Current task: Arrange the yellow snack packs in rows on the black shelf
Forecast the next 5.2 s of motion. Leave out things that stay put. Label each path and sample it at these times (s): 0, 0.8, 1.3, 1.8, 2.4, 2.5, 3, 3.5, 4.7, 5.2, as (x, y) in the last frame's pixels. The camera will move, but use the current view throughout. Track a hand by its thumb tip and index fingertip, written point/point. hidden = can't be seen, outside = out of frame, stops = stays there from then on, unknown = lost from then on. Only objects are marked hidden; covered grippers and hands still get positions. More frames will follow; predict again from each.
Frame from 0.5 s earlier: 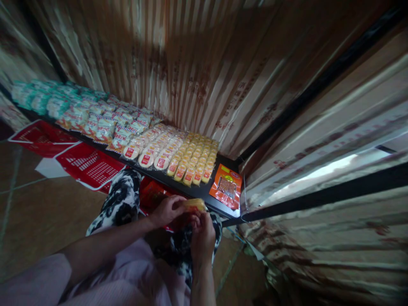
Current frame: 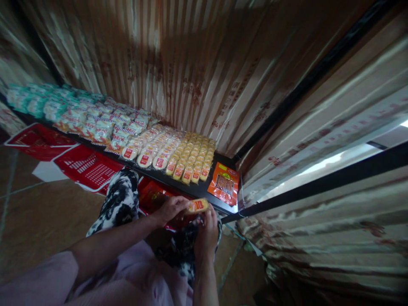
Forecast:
yellow snack pack with red label: (198, 206) (197, 200) (203, 195) (207, 187) (207, 179) (207, 179) (206, 179) (205, 178) (206, 177) hidden
left hand: (191, 202)/(190, 207) (194, 204)/(193, 200) (196, 197)/(198, 193) (199, 192)/(204, 186) (202, 190)/(206, 181) (202, 190)/(206, 181) (201, 190)/(206, 182) (200, 191)/(208, 186) (199, 190)/(206, 183) (202, 190)/(209, 182)

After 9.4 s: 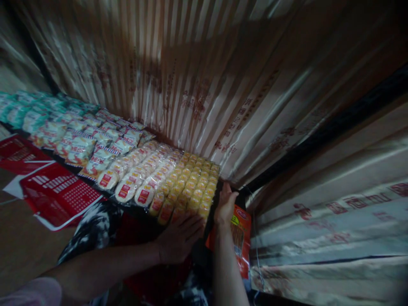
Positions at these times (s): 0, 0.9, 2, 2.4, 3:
left hand: (191, 243)/(206, 230) (192, 246)/(200, 234) (191, 252)/(200, 233) (190, 251)/(200, 233) (187, 249)/(199, 236)
right hand: (238, 193)/(228, 183) (215, 231)/(214, 215) (209, 231)/(209, 216) (212, 225)/(209, 211) (218, 220)/(213, 207)

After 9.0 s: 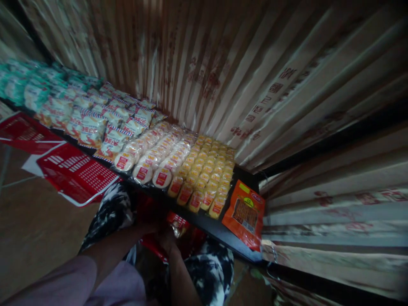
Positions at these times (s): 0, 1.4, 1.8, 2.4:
yellow snack pack with red label: hidden hidden (166, 238) (204, 244)
right hand: (157, 232)/(155, 226) (168, 236)/(164, 223) (168, 244)/(170, 228) (204, 258)/(193, 250)

